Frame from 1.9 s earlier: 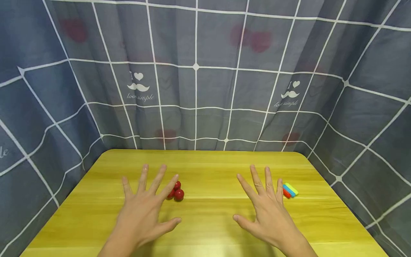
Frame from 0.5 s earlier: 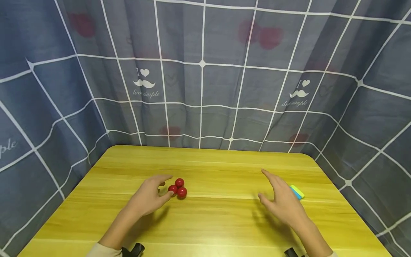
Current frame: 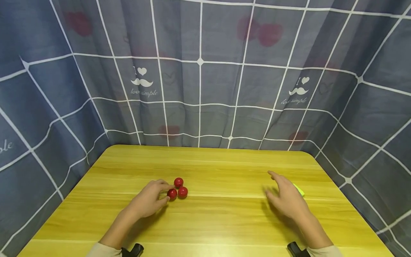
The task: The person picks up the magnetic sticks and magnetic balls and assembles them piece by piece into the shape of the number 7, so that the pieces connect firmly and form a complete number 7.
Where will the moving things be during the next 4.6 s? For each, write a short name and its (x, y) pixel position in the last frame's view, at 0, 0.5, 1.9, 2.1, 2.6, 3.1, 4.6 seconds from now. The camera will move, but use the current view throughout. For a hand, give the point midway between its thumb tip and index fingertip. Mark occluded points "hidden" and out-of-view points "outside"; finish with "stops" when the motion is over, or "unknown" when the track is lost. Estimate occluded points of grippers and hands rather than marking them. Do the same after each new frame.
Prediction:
red magnetic ball: (172, 193) (174, 200) (174, 205) (175, 205) (175, 207) stops
red magnetic stick: (290, 193) (290, 193) (286, 192) (285, 193) (278, 194) (266, 192) (234, 193)
left hand: (170, 194) (172, 202) (173, 209) (173, 209) stops
right hand: (268, 182) (277, 180) (287, 196) (286, 196) (278, 197) (266, 195) (234, 197)

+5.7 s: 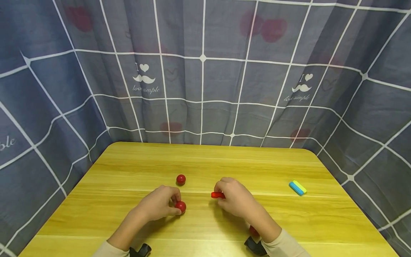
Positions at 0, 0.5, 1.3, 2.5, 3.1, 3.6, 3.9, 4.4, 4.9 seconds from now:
red magnetic ball: (254, 231) (254, 231) (254, 231) (254, 231) (254, 231) (254, 231) (254, 231) (262, 230) (264, 229)
red magnetic stick: (218, 195) (207, 201) (196, 207) stops
right hand: (217, 199) (206, 205) (195, 211) (200, 205) (221, 202) (237, 207) (247, 212) (254, 228) (259, 233)

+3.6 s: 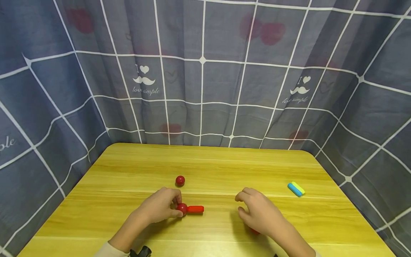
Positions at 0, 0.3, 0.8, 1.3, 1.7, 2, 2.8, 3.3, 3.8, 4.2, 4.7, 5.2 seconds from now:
red magnetic ball: (254, 231) (254, 231) (261, 230) (263, 229) (260, 227) (252, 221) (237, 211) (228, 209) (221, 208) (215, 209) stops
right hand: (236, 207) (246, 213) (253, 228) (258, 234) (256, 231) (249, 224) (234, 214) (225, 211) (218, 210) (212, 210) stops

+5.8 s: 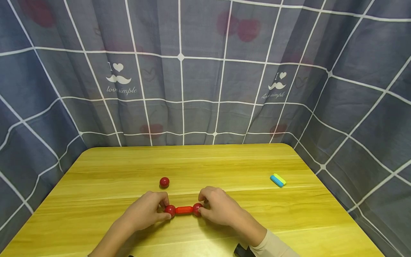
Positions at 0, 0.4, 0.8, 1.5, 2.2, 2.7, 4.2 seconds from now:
right hand: (198, 208) (210, 200) (224, 197) (241, 194) (259, 183) (273, 180) (273, 185)

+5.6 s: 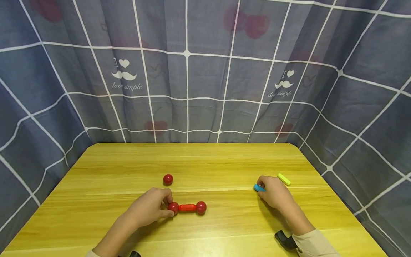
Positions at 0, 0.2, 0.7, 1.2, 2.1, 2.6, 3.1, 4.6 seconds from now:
blue magnetic stick: (259, 188) (257, 189) (251, 192) (245, 195) (234, 201) (228, 206) (223, 211) (209, 218)
right hand: (257, 191) (254, 192) (249, 195) (242, 198) (231, 204) (225, 209) (219, 216) (207, 224)

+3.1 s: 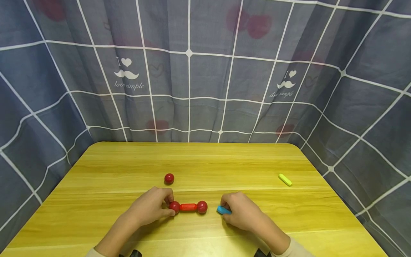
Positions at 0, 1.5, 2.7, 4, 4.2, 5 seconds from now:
blue magnetic stick: (224, 211) (210, 217) (201, 222) stops
right hand: (220, 215) (208, 224) (206, 224) (252, 194) (257, 192) (276, 180)

